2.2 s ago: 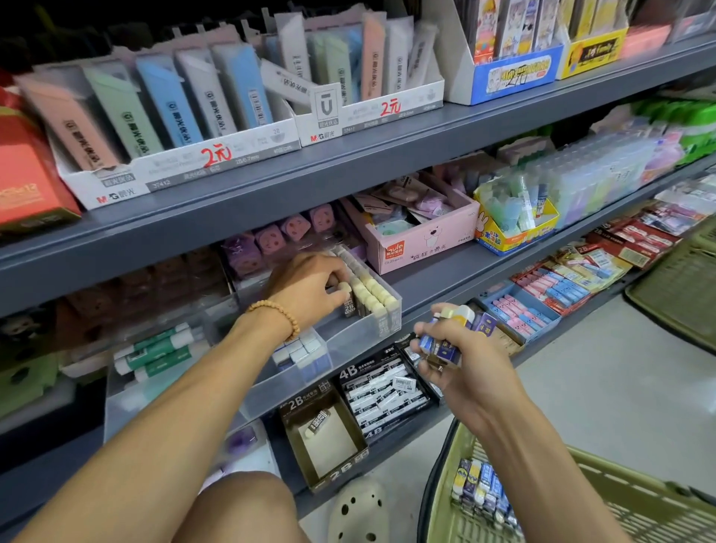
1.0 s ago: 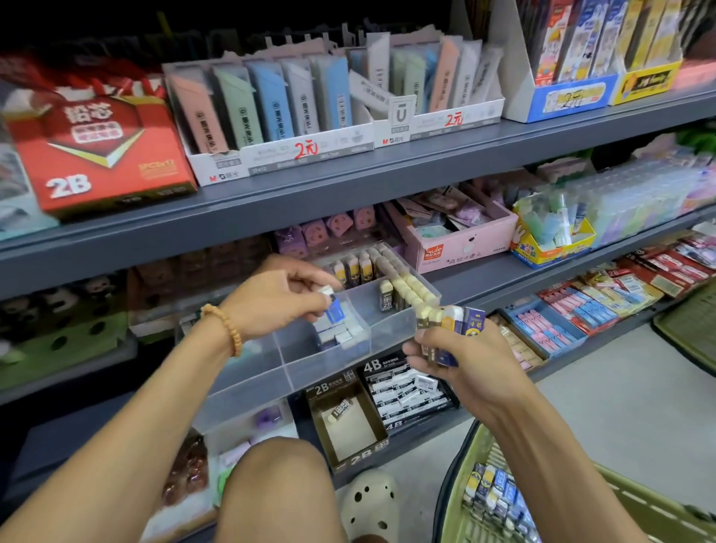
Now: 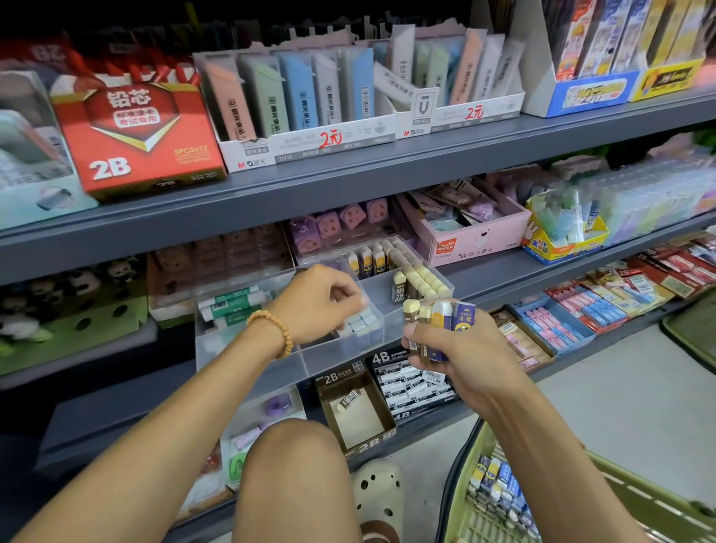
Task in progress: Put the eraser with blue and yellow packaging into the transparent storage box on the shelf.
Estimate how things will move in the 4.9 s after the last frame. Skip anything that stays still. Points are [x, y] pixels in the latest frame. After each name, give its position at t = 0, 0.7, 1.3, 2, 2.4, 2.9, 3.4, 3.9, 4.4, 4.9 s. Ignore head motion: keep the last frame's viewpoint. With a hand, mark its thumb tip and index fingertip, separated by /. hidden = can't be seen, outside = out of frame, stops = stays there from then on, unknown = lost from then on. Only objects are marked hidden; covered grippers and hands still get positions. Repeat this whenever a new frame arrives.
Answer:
bunch of assorted erasers: [440, 324] [488, 316] [498, 326] [490, 318] [490, 308] [493, 327] [480, 329] [481, 309] [491, 302] [500, 316]
cream eraser in brown 2B sleeve: [411, 321] [394, 282] [409, 290] [411, 292] hidden hidden hidden hidden hidden hidden
cream eraser in brown 2B sleeve: hidden hidden [474, 316] [462, 308] [442, 295] [408, 287] [409, 293] hidden hidden hidden
cream eraser in brown 2B sleeve: hidden hidden hidden hidden hidden [473, 327] [461, 326] [457, 320] [427, 271] [413, 284]
left hand: [367, 298]/[362, 308] [383, 268]/[390, 264] [410, 283]/[413, 279] [415, 277]/[418, 275] [436, 285]/[442, 274] [415, 281]/[415, 276] [416, 295]/[415, 287] [454, 304]/[445, 294] [420, 279]/[430, 264] [415, 283]/[420, 271]
right hand: [400, 329]/[410, 315] [454, 301]/[454, 304] [458, 332]/[469, 330] [449, 323]/[460, 311] [448, 305]/[457, 293] [465, 309]/[461, 311] [451, 321]/[456, 326] [455, 294]/[450, 302] [461, 287]/[456, 297] [476, 302]/[471, 304]

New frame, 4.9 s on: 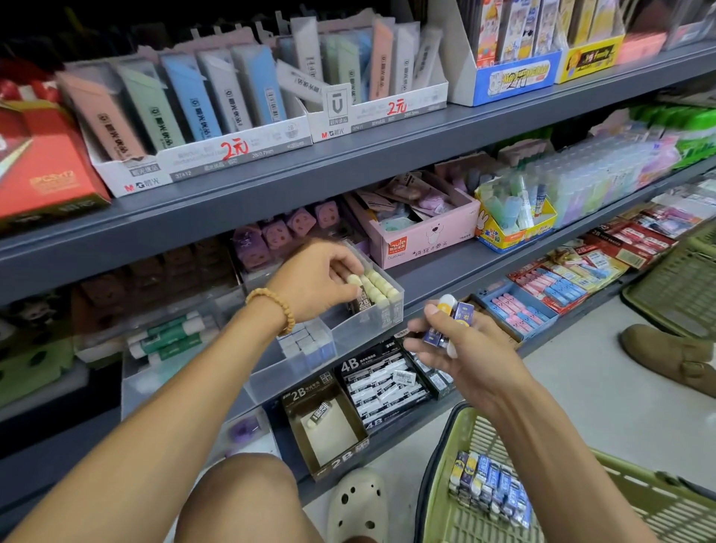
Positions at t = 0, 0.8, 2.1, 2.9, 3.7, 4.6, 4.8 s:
bunch of assorted erasers: [449, 318] [439, 329] hidden hidden hidden hidden hidden
blue and yellow eraser: hidden [422, 321] [305, 269] [303, 268] [299, 274] stops
cream eraser in brown 2B sleeve: [359, 293] [369, 307] hidden hidden hidden hidden hidden
blue and white eraser: hidden hidden [408, 275] [406, 276] [413, 278] [410, 286] [403, 289]
left hand: [361, 292]/[365, 278] [373, 298]/[376, 295] [305, 258]/[304, 253] [301, 252]/[302, 246] [296, 258]/[307, 258] [301, 276]/[300, 264] [302, 263]/[299, 261]
right hand: [424, 305]/[419, 308] [408, 327]/[411, 325] [402, 280]/[398, 290] [401, 279]/[398, 287] [408, 283]/[404, 286] [404, 291]/[401, 289] [396, 297]/[395, 293]

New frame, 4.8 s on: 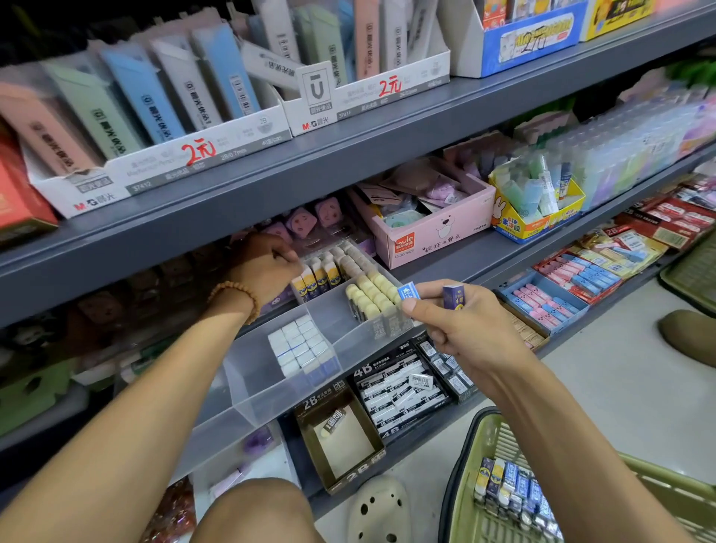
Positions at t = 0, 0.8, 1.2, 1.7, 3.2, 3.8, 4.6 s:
blue and yellow eraser: [453, 298] [418, 330] [406, 332] [408, 339] [351, 307] [322, 266] [334, 266]
blue and white eraser: [409, 294] [282, 346] [287, 360] [289, 360] hidden hidden hidden
left hand: [300, 268]/[295, 267] [275, 337]/[281, 326] [286, 355]/[296, 341] [285, 358]/[292, 348] [356, 303]/[357, 285] [318, 254]/[322, 245] [333, 264]/[336, 264]
right hand: [402, 304]/[401, 299] [409, 321]/[385, 324] [400, 332]/[402, 327] [422, 337]/[407, 332] [375, 323]/[376, 318] [452, 291]/[446, 287] [506, 351]/[495, 352]

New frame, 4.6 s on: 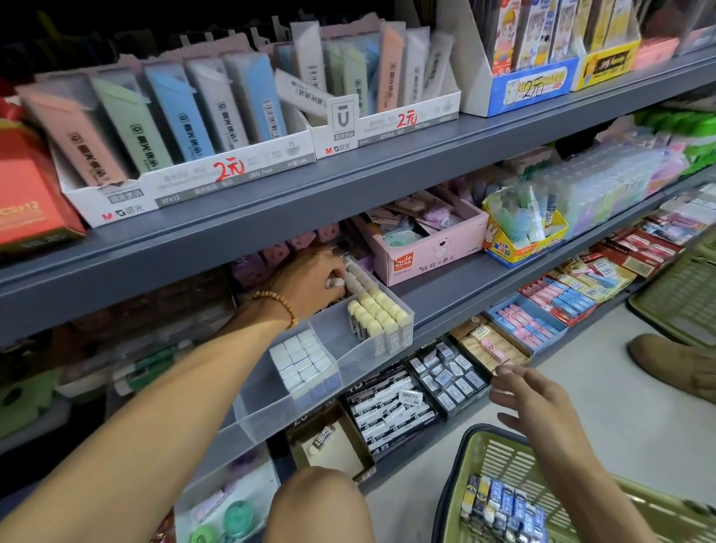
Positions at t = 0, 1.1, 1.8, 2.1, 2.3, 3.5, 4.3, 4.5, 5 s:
bunch of blue-sleeved erasers: [531, 522] [531, 522] [530, 522] [530, 522] [527, 518] [556, 525] [557, 494] [556, 478] [484, 413]
blue and white eraser: hidden hidden hidden hidden hidden hidden [520, 489] [513, 469] [403, 379]
left hand: [335, 280]/[337, 280] [454, 464]/[453, 465] [454, 467]/[445, 490] [457, 469]/[454, 490] [457, 472]/[458, 493] [459, 469]/[455, 492] [430, 452]/[447, 450] [482, 449]/[500, 445] [402, 372]/[400, 361]
right hand: [500, 370]/[490, 371] [616, 513]/[602, 513] [527, 508]/[539, 531] [511, 492]/[530, 529] [506, 486]/[536, 521] [533, 512]/[541, 507] [515, 487]/[527, 464] [507, 469]/[524, 453] [455, 417]/[452, 388]

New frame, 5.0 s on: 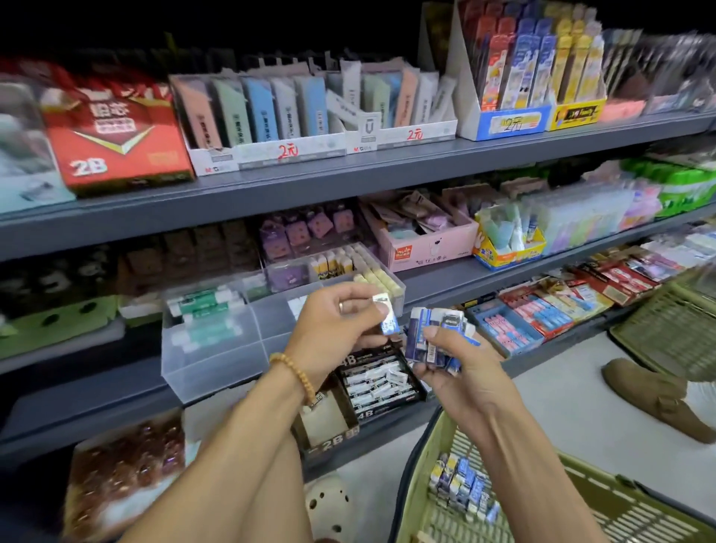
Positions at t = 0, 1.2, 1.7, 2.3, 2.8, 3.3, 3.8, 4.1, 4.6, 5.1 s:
bunch of blue-sleeved erasers: [440, 339] [374, 316] [385, 305] [428, 289] [434, 293] [429, 296] [413, 292] [402, 305] [383, 326] [371, 325]
blue and white eraser: [386, 315] [280, 316] [281, 314] [282, 312] [282, 312] [282, 312] [282, 312] [282, 312] hidden hidden
blue and yellow eraser: hidden hidden [346, 293] [322, 248] [347, 261] [347, 264] hidden hidden hidden hidden
blue and white eraser: hidden hidden hidden hidden hidden [407, 293] [387, 291] [316, 284] [281, 315] [280, 313]
left hand: [385, 307]/[385, 298] [293, 309]/[286, 297] [354, 297]/[355, 290] [325, 253]/[328, 240] [349, 266]/[353, 259] [350, 266]/[355, 258] [388, 291]/[397, 283] [308, 287]/[311, 274] [286, 311]/[287, 305] [294, 315]/[290, 301]
right hand: [418, 335]/[420, 323] [356, 317]/[355, 305] [358, 305]/[363, 284] [402, 287]/[413, 275] [408, 292]/[419, 279] [401, 297]/[412, 282] [379, 300]/[389, 281] [368, 315]/[376, 295] [355, 330]/[362, 322] [349, 324]/[347, 317]

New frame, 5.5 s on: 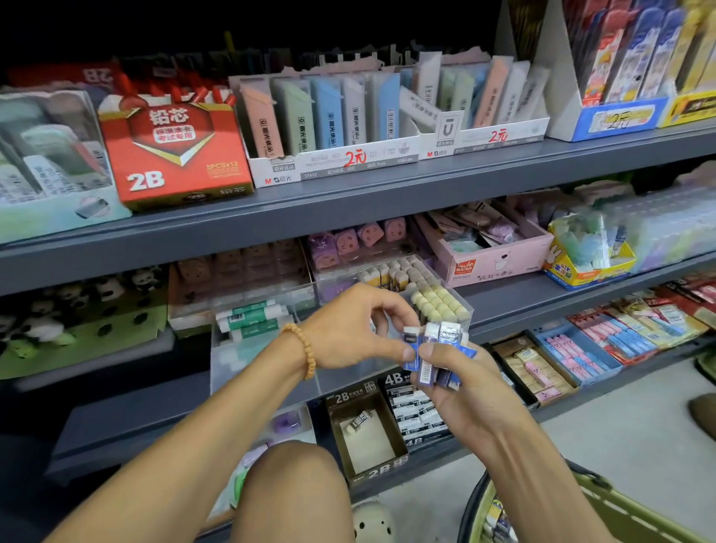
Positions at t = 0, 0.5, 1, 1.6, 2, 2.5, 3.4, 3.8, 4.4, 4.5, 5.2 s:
bunch of blue-sleeved erasers: [443, 353] [452, 365] [451, 360] [441, 336] [490, 325] [506, 317] [508, 316] [511, 315] [514, 318] stops
blue and white eraser: [412, 348] [333, 336] [340, 343] stops
blue and yellow eraser: hidden hidden hidden [411, 329] [393, 268] [399, 263] [402, 262] [404, 266] [409, 271] [409, 267] [396, 270]
left hand: [415, 355]/[418, 334] [334, 333]/[337, 325] [346, 345]/[345, 331] [410, 329]/[418, 318] [389, 267]/[393, 257] [396, 259]/[404, 249] [397, 256]/[406, 246] [402, 262]/[407, 256] [407, 260]/[409, 255] [408, 257]/[409, 252] [395, 262]/[401, 256]
right hand: [413, 354]/[408, 337] [416, 361]/[426, 352] [411, 366]/[421, 352] [397, 349]/[412, 324] [446, 326]/[454, 320] [465, 316]/[478, 316] [467, 314]/[482, 314] [469, 312]/[486, 314] [473, 315]/[487, 316] [474, 317]/[489, 317] [476, 321]/[491, 319]

